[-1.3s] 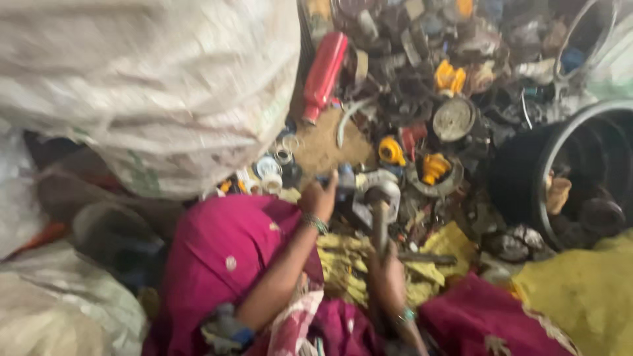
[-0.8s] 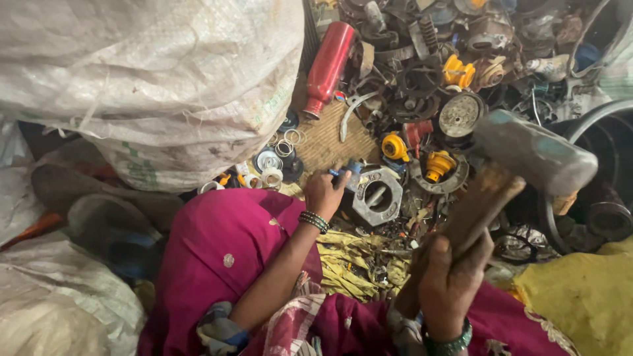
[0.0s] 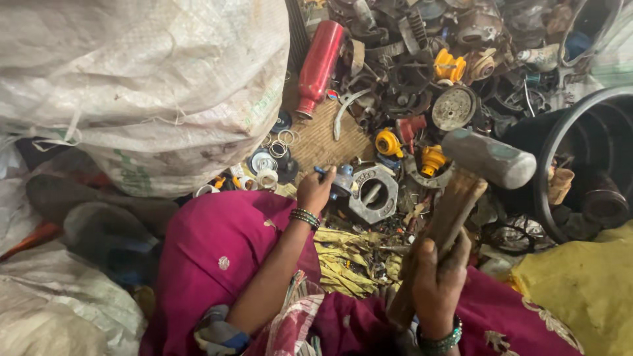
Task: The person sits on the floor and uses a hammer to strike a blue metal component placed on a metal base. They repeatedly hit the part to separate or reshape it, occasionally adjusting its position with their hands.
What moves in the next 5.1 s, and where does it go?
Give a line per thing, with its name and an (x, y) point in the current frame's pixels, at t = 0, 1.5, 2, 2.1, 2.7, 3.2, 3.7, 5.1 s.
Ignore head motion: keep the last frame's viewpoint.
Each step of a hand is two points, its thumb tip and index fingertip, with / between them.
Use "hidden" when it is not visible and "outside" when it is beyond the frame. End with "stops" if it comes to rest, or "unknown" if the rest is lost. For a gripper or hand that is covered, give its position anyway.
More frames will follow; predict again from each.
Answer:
wooden-handled hammer: (458, 205) (445, 200) (391, 233) (392, 234) (389, 235) (390, 236) (437, 232) (488, 234)
left hand: (335, 169)/(328, 180) (330, 169)/(331, 177) (326, 165)/(326, 175) (325, 161)/(325, 172) (333, 177)/(328, 170) (327, 177)/(328, 183) (333, 182)/(335, 187) (331, 181)/(333, 183)
right hand: (427, 245)/(444, 225) (418, 244)/(437, 221) (381, 244)/(379, 243) (378, 242)/(378, 242) (366, 241)/(376, 234) (369, 254)/(390, 234) (413, 261)/(436, 237) (442, 273)/(466, 250)

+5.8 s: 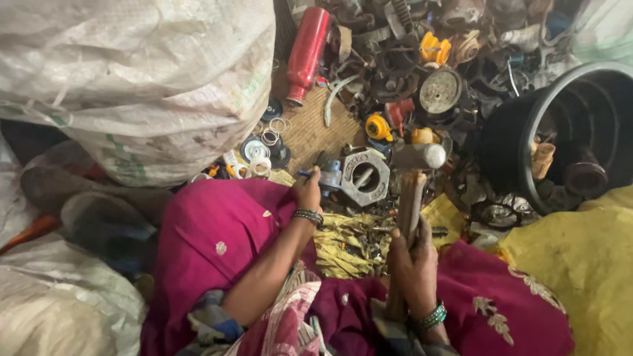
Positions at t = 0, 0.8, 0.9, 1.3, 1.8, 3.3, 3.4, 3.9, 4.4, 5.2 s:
wooden-handled hammer: (410, 206) (390, 233) (389, 235) (407, 207) (407, 207) (407, 207) (407, 207) (407, 207) (407, 207) (393, 233)
blue metal gas regulator: (328, 178) (336, 179) (336, 182) (351, 196) (355, 206) (358, 211) (367, 211) (373, 214) (362, 185) (363, 184)
left hand: (316, 164)/(320, 173) (321, 164)/(325, 165) (321, 162)/(325, 166) (343, 162)/(362, 165) (348, 170)/(370, 180) (345, 182)/(348, 191) (355, 188)/(351, 197) (358, 208)/(352, 205) (346, 177)/(343, 193) (343, 184)/(363, 162)
right hand: (396, 235)/(411, 219) (384, 242)/(376, 245) (380, 242)/(375, 245) (375, 219)/(377, 197) (364, 225)/(369, 201) (376, 219)/(368, 215) (391, 220)/(374, 220) (398, 220)/(379, 226) (382, 214)/(374, 212) (378, 248)/(370, 250)

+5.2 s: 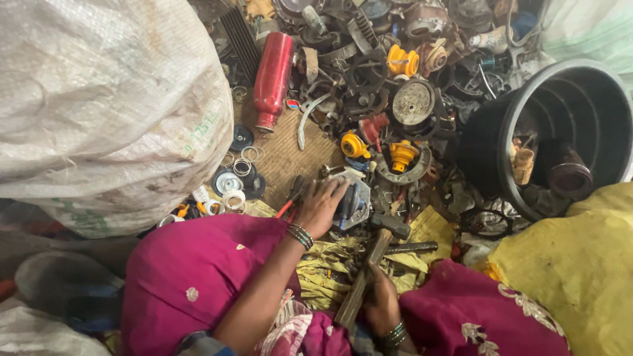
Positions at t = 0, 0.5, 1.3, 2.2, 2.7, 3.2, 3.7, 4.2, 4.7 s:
wooden-handled hammer: (374, 259) (380, 265) (393, 237) (535, 272) (396, 230) (359, 235) (363, 254) (367, 253) (369, 259)
blue metal gas regulator: (348, 201) (343, 196) (346, 194) (345, 195) (345, 192) (346, 191) (343, 199) (350, 182) (346, 190)
left hand: (328, 202)/(346, 178) (329, 203)/(338, 176) (329, 194)/(330, 190) (327, 195)/(328, 191) (328, 194)/(329, 190) (328, 191)/(330, 189) (333, 206)/(323, 192) (336, 192)/(336, 172) (336, 196)/(334, 180)
right hand: (372, 264)/(364, 266) (373, 261)/(379, 259) (406, 256)/(420, 233) (523, 275)/(534, 249) (415, 253)/(414, 243) (373, 248)/(376, 246) (373, 256)/(370, 264) (369, 254)/(367, 263) (369, 256)/(370, 250)

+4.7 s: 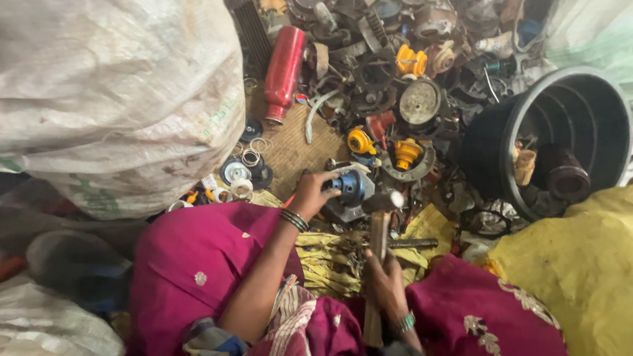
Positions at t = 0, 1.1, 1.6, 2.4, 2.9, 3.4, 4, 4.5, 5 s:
wooden-handled hammer: (378, 247) (561, 253) (385, 243) (373, 253) (409, 233) (378, 227) (403, 238) (376, 238) (542, 248)
left hand: (339, 193)/(337, 177) (340, 198)/(339, 182) (333, 195)/(334, 178) (330, 200)/(337, 184) (331, 198)/(335, 181) (331, 190)/(344, 180) (329, 195)/(328, 183) (323, 189)/(329, 188) (325, 191)/(330, 191)
right hand: (370, 252)/(371, 247) (508, 270)/(518, 248) (379, 252)/(378, 259) (366, 254)/(365, 262) (395, 253)/(396, 249) (377, 244)/(376, 237) (390, 253)/(393, 249) (367, 250)/(374, 245) (476, 274)/(485, 257)

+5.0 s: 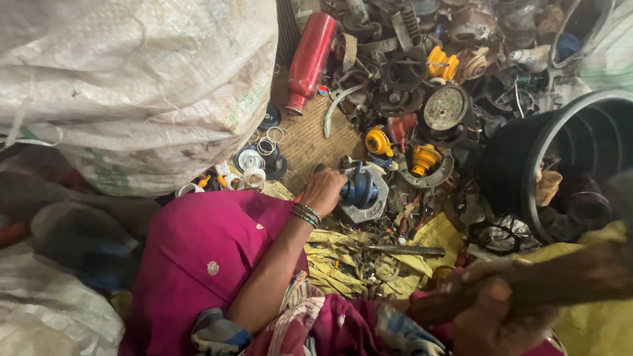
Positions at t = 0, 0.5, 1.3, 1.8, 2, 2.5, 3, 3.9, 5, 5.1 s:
wooden-handled hammer: (564, 277) (452, 235) (405, 235) (382, 252) (375, 254) (369, 256) (369, 255) (385, 248) (575, 303) (432, 238)
left hand: (335, 187)/(339, 187) (339, 184)/(344, 184) (334, 188)/(339, 183) (346, 215)/(346, 186) (343, 215)/(344, 190) (332, 197)/(343, 173) (341, 210)/(341, 184) (334, 195)/(335, 190) (339, 196)/(339, 193) (342, 196)/(341, 195)
right hand: (490, 294)/(501, 278) (427, 266)/(432, 258) (397, 257)/(399, 255) (376, 257)/(372, 259) (369, 261)/(370, 264) (361, 262)/(364, 269) (362, 261)/(367, 264) (375, 262)/(379, 256) (519, 297)/(513, 276) (399, 246)/(406, 242)

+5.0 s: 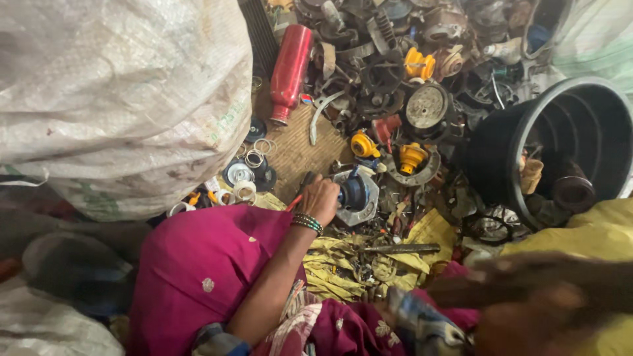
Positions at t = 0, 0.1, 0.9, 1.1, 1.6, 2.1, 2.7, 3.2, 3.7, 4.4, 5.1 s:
wooden-handled hammer: (564, 285) (425, 233) (389, 230) (395, 242) (395, 255) (373, 270) (360, 273) (363, 271) (364, 269) (367, 270) (371, 268)
blue metal gas regulator: (351, 193) (352, 192) (352, 192) (360, 201) (360, 201) (352, 206) (347, 208) (333, 201) (333, 199) (337, 200) (338, 196)
left hand: (332, 199)/(332, 196) (335, 199)/(334, 198) (335, 194)/(340, 187) (325, 179)/(324, 181) (356, 223)/(342, 214) (351, 225)/(337, 211) (344, 209)/(352, 195) (321, 190)/(315, 187) (321, 185)/(311, 191) (325, 205)/(316, 188) (329, 189)/(313, 188)
right hand: (511, 284)/(504, 263) (394, 243)/(400, 239) (380, 246)/(384, 246) (392, 260)/(391, 260) (393, 260)/(388, 266) (370, 268)/(368, 279) (357, 267)/(354, 281) (358, 267)/(353, 280) (358, 267)/(355, 279) (361, 266)/(359, 278) (362, 264)/(359, 271)

